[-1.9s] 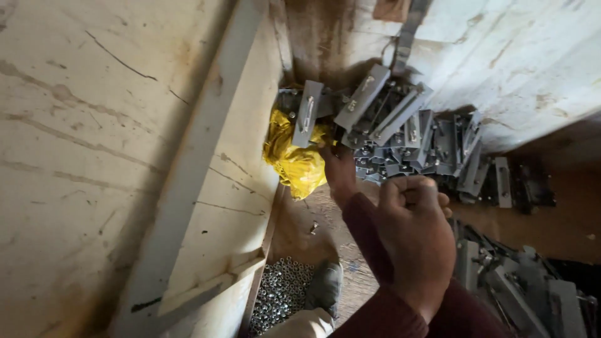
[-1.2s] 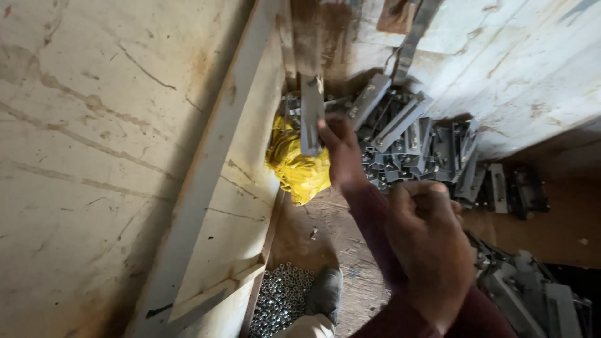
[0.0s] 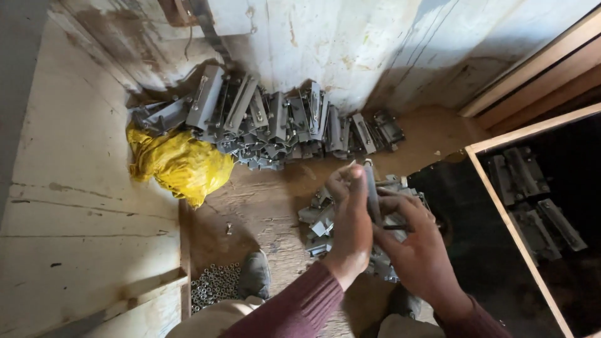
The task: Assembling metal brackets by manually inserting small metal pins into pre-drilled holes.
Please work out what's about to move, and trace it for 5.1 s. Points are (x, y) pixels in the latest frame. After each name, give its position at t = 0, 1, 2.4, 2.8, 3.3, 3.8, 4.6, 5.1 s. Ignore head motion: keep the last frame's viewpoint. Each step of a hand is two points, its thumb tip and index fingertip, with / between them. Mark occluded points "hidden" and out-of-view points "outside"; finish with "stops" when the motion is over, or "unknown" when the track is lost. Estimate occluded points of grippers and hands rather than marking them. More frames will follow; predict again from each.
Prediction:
grey metal bracket with bolts: (372, 199) (356, 194) (356, 190) (362, 194) (328, 183) (327, 183) (334, 186) (356, 221)
left hand: (357, 171)/(358, 173) (391, 202)/(375, 186) (390, 195)/(371, 172) (393, 201)/(380, 176) (358, 178)/(337, 165) (359, 178)/(335, 165) (364, 179)/(354, 171) (373, 163)/(385, 192)
right hand: (366, 226)/(365, 210) (409, 186)/(417, 211) (398, 190)/(393, 194) (397, 194)/(394, 201) (381, 212)/(388, 220) (372, 226)/(380, 210) (375, 213)/(393, 233) (395, 194)/(399, 168)

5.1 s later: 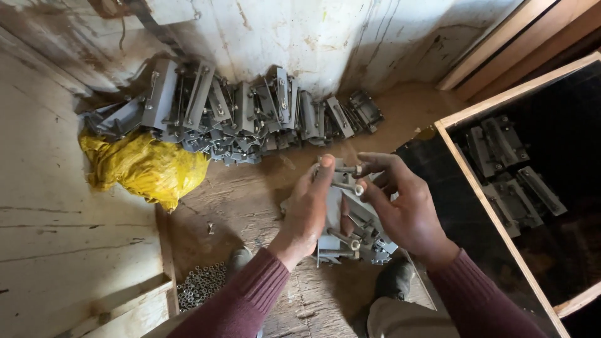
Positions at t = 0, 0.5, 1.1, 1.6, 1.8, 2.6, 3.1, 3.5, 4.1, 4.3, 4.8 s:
grey metal bracket with bolts: (332, 211) (337, 216) (342, 218) (344, 220) (343, 220) (311, 193) (306, 188) stops
left hand: (329, 153)/(349, 181) (351, 161)/(366, 193) (353, 168)/(367, 192) (355, 174)/(367, 191) (355, 173)/(367, 187) (281, 142)/(302, 157) (278, 141)/(299, 159) (278, 144)/(300, 160) (275, 142)/(299, 159) (274, 141)/(298, 158) (276, 147)/(299, 160)
right hand: (359, 183)/(363, 155) (358, 189)/(365, 176) (349, 189)/(359, 177) (376, 176)/(372, 198) (369, 175)/(371, 203) (341, 230)/(342, 221) (341, 223)/(342, 215) (341, 211)/(353, 222) (336, 216)/(339, 213) (344, 210)/(359, 224) (338, 213)/(349, 223)

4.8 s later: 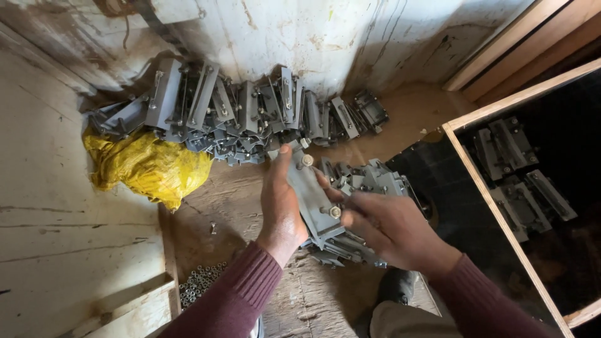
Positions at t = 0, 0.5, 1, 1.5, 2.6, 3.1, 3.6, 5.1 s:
grey metal bracket with bolts: (310, 192) (311, 191) (313, 195) (313, 194) (318, 199) (357, 210) (401, 169) hidden
left hand: (280, 148)/(303, 161) (279, 144)/(308, 158) (285, 147)/(314, 162) (281, 144)/(309, 160) (291, 147)/(323, 159) (324, 153)/(339, 143) (290, 153)/(321, 151) (238, 163)/(240, 159)
right hand: (342, 216)/(353, 226) (347, 219)/(363, 230) (352, 227)/(351, 226) (347, 227)/(350, 228) (360, 192)/(338, 211) (382, 175)/(331, 187) (384, 183)/(402, 154) (272, 151)/(266, 142)

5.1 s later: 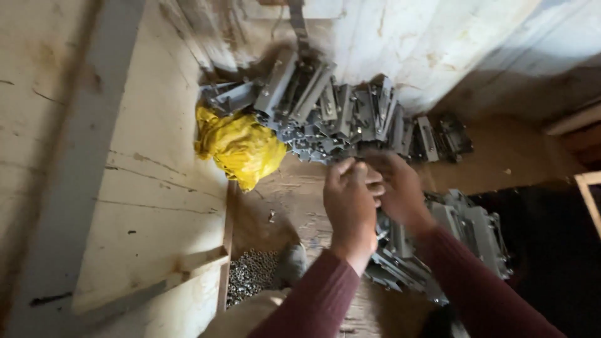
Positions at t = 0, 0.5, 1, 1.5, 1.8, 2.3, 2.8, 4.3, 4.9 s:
grey metal bracket with bolts: (312, 93) (312, 89) (337, 73) (379, 100) (412, 171) (486, 254) (434, 227) (445, 230) (444, 233)
left hand: (359, 162)/(352, 158) (343, 166)/(350, 167) (352, 166)/(357, 164) (336, 161)/(341, 159) (359, 158)/(378, 150) (490, 231)/(504, 225) (471, 219)/(451, 215) (493, 241)/(459, 225) (481, 245)/(456, 237)
right hand: (379, 157)/(369, 146) (306, 77)/(322, 96) (329, 72)/(344, 66) (385, 81)/(389, 77) (422, 154)/(420, 138) (502, 258)/(527, 208) (517, 248)/(518, 221) (483, 245)/(496, 236) (518, 231)/(482, 256)

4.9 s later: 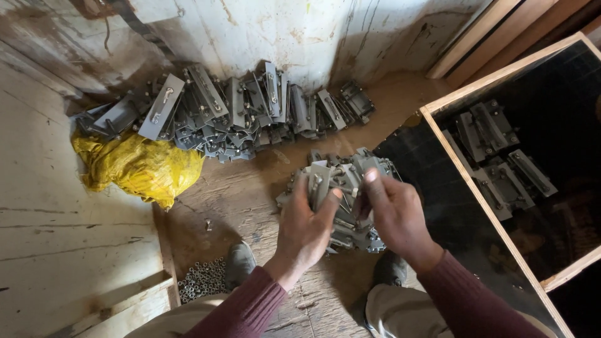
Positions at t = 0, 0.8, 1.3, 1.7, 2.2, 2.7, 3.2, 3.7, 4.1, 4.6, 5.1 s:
grey metal bracket with bolts: (319, 194) (322, 216) (327, 220) (325, 220) (326, 220) (329, 222) (326, 221) (304, 204) (293, 202) stops
left hand: (338, 195)/(329, 194) (326, 168)/(343, 198) (333, 177)/(347, 208) (334, 175)/(344, 205) (332, 174)/(349, 202) (337, 179)/(349, 207) (338, 180)/(350, 197) (283, 158)/(309, 169) (264, 160)/(297, 175) stops
right hand: (366, 173)/(353, 204) (339, 195)/(345, 183) (349, 182)/(340, 211) (352, 180)/(343, 213) (340, 192)/(343, 200) (353, 171)/(348, 215) (329, 191)/(332, 203) (329, 206)/(330, 216) (321, 223)/(332, 235) (323, 220)/(334, 239) (321, 227)/(322, 236)

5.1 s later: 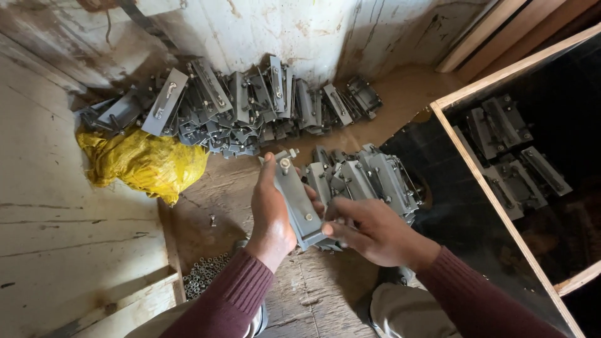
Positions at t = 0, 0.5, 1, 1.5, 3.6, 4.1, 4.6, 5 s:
grey metal bracket with bolts: (299, 200) (304, 197) (301, 194) (300, 194) hidden hidden (319, 199) (311, 195)
small metal nut: hidden hidden hidden hidden hidden hidden (345, 96) (359, 125)
right hand: (326, 226)/(328, 235) (331, 212)/(343, 237) (329, 219)/(333, 215) (331, 220)/(335, 222) (362, 129)/(368, 131) (354, 137)/(361, 133) (345, 94)/(344, 93) (377, 134)/(370, 119)

